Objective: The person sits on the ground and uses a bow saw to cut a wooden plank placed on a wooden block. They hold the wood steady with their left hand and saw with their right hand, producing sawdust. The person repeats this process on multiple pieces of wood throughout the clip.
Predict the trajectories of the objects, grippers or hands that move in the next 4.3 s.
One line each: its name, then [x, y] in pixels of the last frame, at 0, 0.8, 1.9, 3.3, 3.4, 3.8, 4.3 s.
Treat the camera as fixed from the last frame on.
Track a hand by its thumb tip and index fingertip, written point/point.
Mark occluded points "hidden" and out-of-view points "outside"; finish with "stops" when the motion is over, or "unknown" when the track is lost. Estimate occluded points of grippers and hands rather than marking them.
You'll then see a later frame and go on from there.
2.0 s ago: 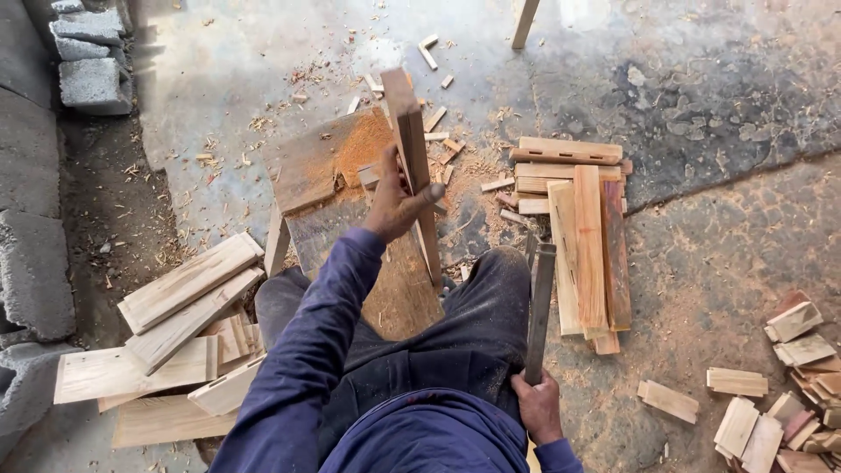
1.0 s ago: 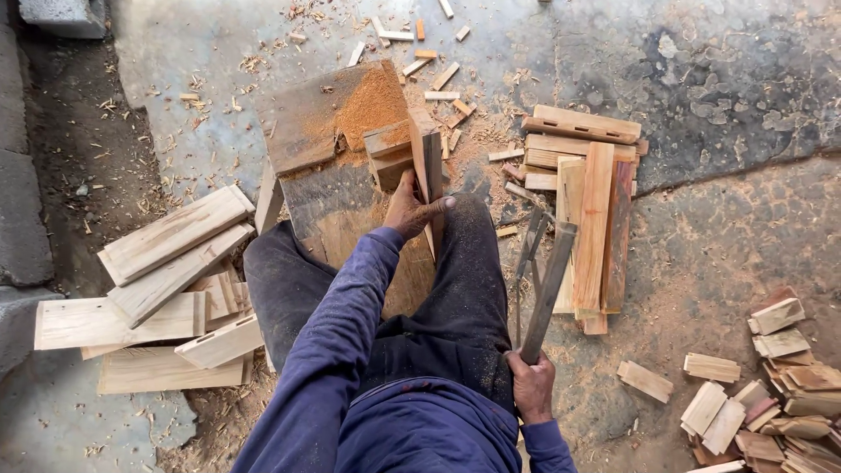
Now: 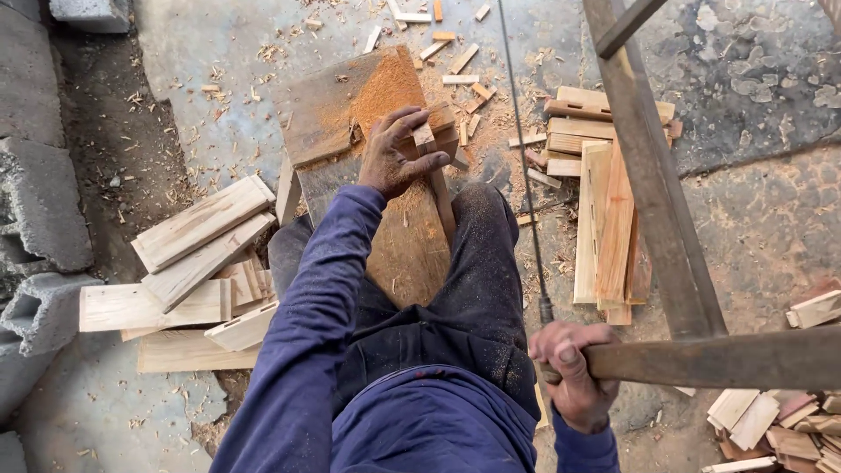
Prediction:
wooden bow saw: [650, 184] [609, 151] [580, 161] [601, 197] [599, 192] [553, 124] [551, 128]
left hand: [444, 161]/[424, 116] [428, 150]/[417, 118] [420, 142]/[411, 121] [423, 147]/[404, 120] [423, 148]/[405, 121] [432, 177]/[396, 117] [440, 196]/[389, 112]
right hand: [565, 349]/[574, 345] [540, 338]/[536, 333] [541, 335]/[535, 337] [586, 414]/[577, 410] [570, 392]/[566, 390] [501, 243]/[502, 251] [515, 263]/[504, 275]

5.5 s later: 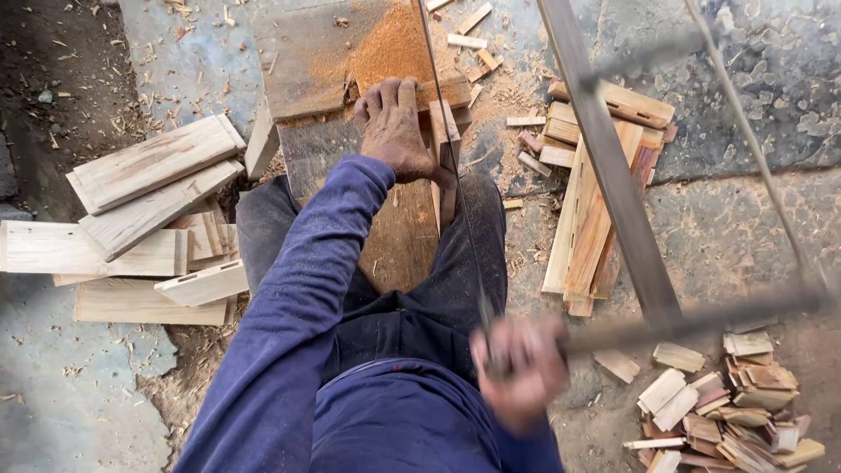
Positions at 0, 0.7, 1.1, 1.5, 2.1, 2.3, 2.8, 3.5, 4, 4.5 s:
wooden bow saw: [611, 164] [623, 202] [586, 94] [597, 136] [612, 173] [604, 145] [618, 172] [603, 149] [575, 85] [574, 58]
right hand: [538, 329]/[537, 342] [562, 391]/[556, 402] [520, 233]/[513, 253] [538, 296]/[526, 315] [566, 372]/[553, 384] [554, 313]/[541, 332] [579, 369]/[565, 385] [563, 339]/[549, 356] [525, 221]/[511, 243] [514, 183]/[505, 203]

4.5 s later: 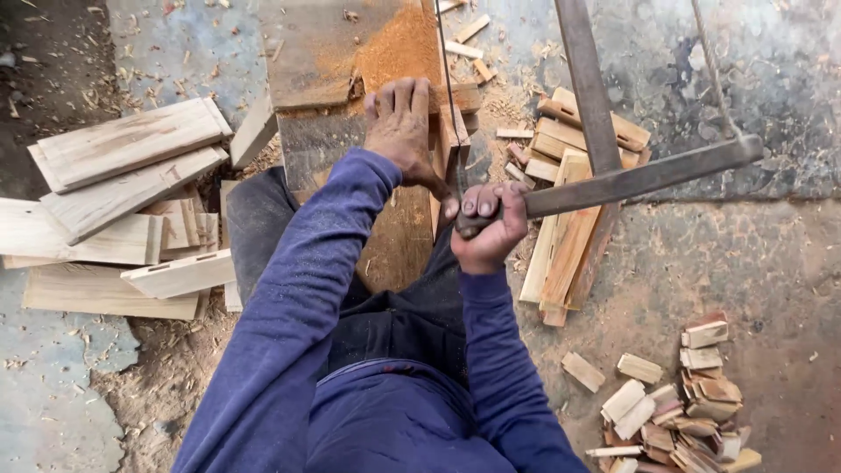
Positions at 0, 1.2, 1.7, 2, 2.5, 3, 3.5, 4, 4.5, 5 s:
wooden bow saw: [586, 85] [603, 197] [591, 122] [603, 172] [610, 185] [586, 92] [596, 104] [605, 146] [599, 142] [579, 82]
left hand: [448, 198]/[418, 81] [441, 190]/[417, 83] [444, 192]/[416, 83] [442, 187]/[420, 82] [444, 190]/[422, 84] [444, 191]/[421, 87] [444, 191]/[420, 82] [442, 184]/[418, 81] [442, 188]/[418, 83] [442, 177]/[417, 81]
right hand: [515, 197]/[503, 215] [538, 368]/[524, 382] [528, 276]/[510, 295] [550, 346]/[530, 362] [563, 372]/[541, 392] [523, 198]/[503, 221] [534, 230]/[516, 262] [562, 304]/[545, 331] [548, 297]/[530, 321] [522, 198]/[505, 224]

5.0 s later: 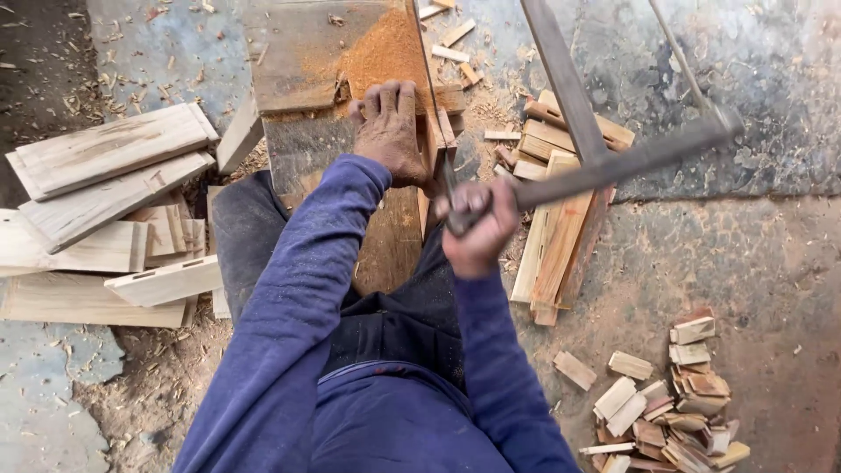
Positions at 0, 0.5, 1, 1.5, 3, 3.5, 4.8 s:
wooden bow saw: [565, 85] [569, 90] [575, 128] [586, 164] [570, 98] [562, 81] [582, 146]
right hand: [512, 198]/[495, 224] [513, 208]/[498, 234] [520, 268]/[504, 292] [536, 328]/[524, 346] [533, 223]/[512, 249] [520, 190]/[501, 211] [544, 311]/[529, 335]

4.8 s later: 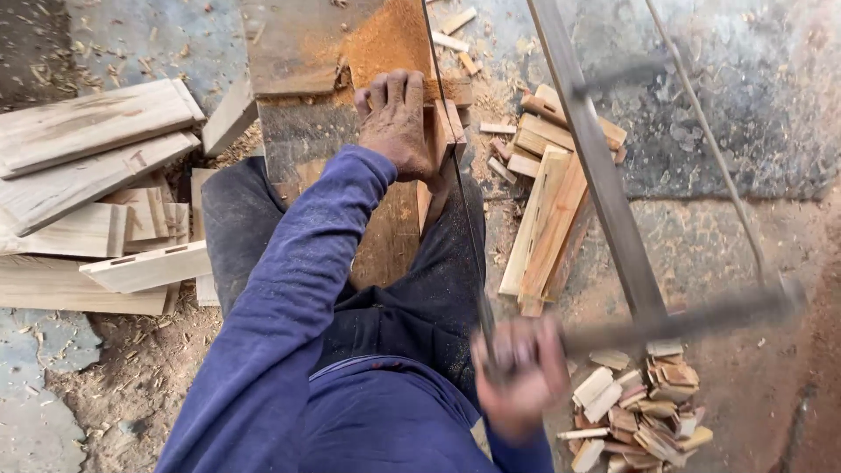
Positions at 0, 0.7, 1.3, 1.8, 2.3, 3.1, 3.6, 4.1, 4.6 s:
wooden bow saw: [594, 151] [581, 97] [574, 265] [535, 291] [537, 298] [519, 280] [662, 244] [684, 229] [689, 252]
reddish-brown wooden plank: [445, 152] [444, 156] [453, 146] [460, 139] [430, 148] [429, 124] [433, 145] stops
left hand: [439, 187]/[413, 76] [436, 192]/[417, 82] [481, 191]/[423, 128] [469, 158]/[450, 152] [411, 109]/[433, 110] [451, 178]/[406, 145] [448, 173]/[400, 47] [439, 183]/[408, 58] [437, 179]/[410, 59]
right hand: [549, 311]/[532, 334] [551, 224]/[528, 243] [516, 366]/[522, 366] [483, 353]/[487, 358] [505, 361]/[510, 365] [485, 341]/[481, 347] [562, 392]/[556, 390] [581, 417]/[576, 414] [587, 456]/[584, 447]

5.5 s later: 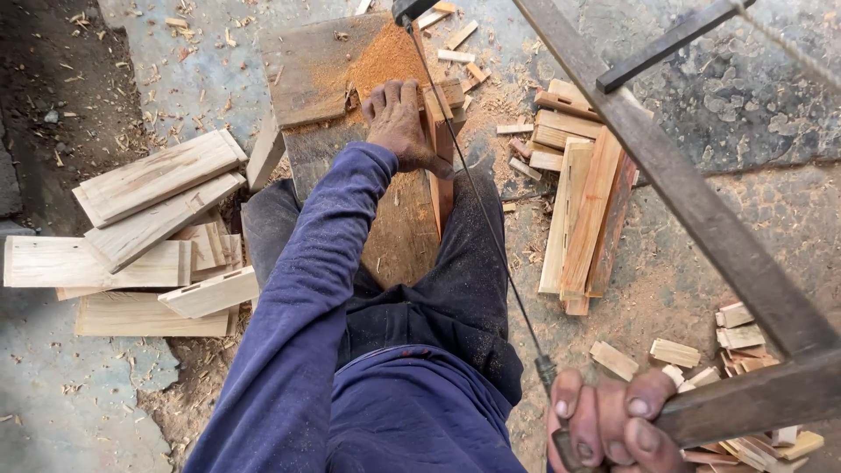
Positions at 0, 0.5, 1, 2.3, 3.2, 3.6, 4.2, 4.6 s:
wooden bow saw: [677, 184] [623, 147] [606, 132] [627, 188] [559, 56] [622, 161] [589, 97] [552, 39]
right hand: [630, 413]/[628, 415] [603, 339]/[579, 330] [541, 279]/[546, 298] [587, 392]/[582, 411] [499, 158]/[498, 176] [584, 350]/[585, 368] [563, 249]/[566, 279] [504, 143]/[507, 174]

